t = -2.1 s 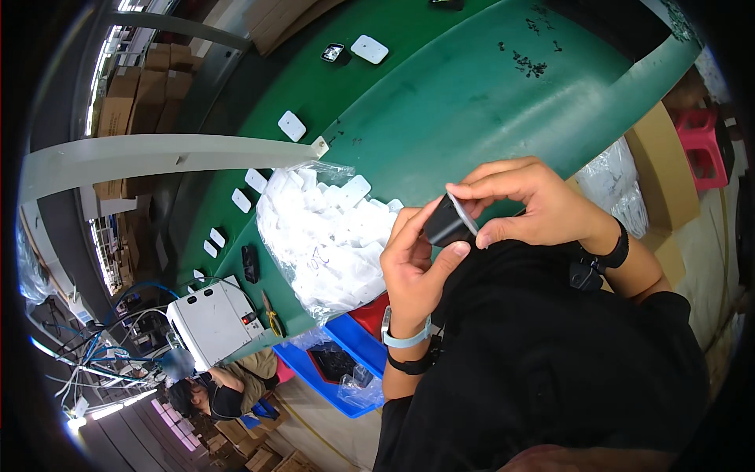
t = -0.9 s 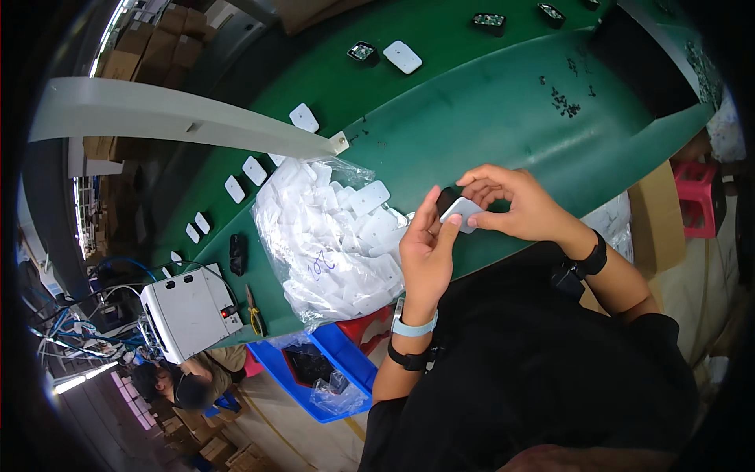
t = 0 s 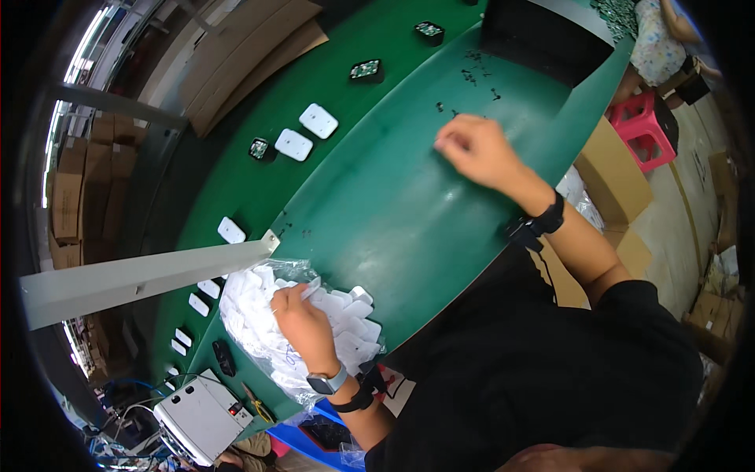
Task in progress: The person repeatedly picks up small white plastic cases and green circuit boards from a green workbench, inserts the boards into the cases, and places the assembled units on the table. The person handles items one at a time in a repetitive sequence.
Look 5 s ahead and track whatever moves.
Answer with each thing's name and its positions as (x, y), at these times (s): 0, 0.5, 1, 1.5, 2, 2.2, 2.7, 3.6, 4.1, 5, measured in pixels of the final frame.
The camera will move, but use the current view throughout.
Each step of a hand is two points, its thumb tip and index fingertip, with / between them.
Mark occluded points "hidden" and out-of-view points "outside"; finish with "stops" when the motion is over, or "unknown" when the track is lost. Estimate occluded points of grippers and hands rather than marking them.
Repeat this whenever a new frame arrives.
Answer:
white plastic cover: (310, 289) (363, 289) (385, 275) (413, 280) (406, 299) (403, 303) (397, 307) (408, 274) (393, 212) (422, 258)
small black button piece: hidden hidden hidden hidden (414, 298) (407, 307) (403, 305) (409, 268) (401, 229) hidden
left hand: (305, 304)/(304, 290) (364, 305)/(361, 290) (401, 287)/(365, 264) (424, 297)/(387, 264) (425, 315)/(381, 281) (424, 321)/(385, 287) (418, 319)/(384, 290) (397, 277)/(405, 261) (395, 217)/(411, 213) (431, 271)/(440, 256)
right hand: (444, 143)/(445, 142) (501, 100)/(501, 98) (501, 98)/(502, 96) (482, 214)/(479, 208) (431, 297)/(426, 291) (420, 303)/(417, 296) (415, 301)/(412, 297) (421, 295)/(384, 251) (420, 224)/(403, 185) (438, 253)/(441, 241)

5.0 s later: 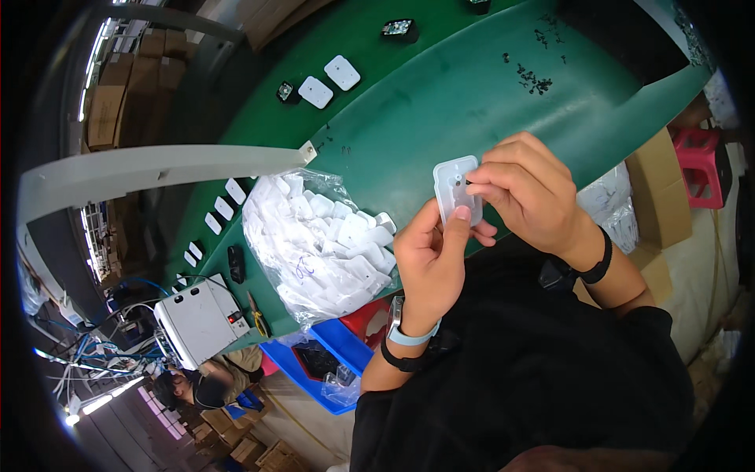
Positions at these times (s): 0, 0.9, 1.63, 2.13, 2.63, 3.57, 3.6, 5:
white plastic cover: (458, 191) (447, 237) (438, 223) (459, 146) (514, 132) (515, 287) (514, 291) (410, 97)
black case with circuit board: (288, 92) (288, 92) (288, 92) (270, 80) (257, 72) (477, 300) (481, 301) (402, 109)
small black button piece: hidden (453, 231) (440, 221) (463, 138) (517, 127) (512, 287) (511, 292) hidden
left hand: (464, 206)/(476, 194) (453, 242)/(457, 240) (429, 223)/(438, 216) (285, 94)/(282, 103) (273, 72)/(244, 78) (486, 318)/(465, 280) (488, 318)/(470, 281) (375, 230)/(362, 205)
right hand: (475, 188)/(482, 174) (466, 231)/(463, 217) (447, 241)/(424, 191) (480, 162)/(434, 120) (543, 150)/(485, 101) (513, 314)/(515, 252) (513, 317)/(514, 257) (420, 126)/(424, 109)

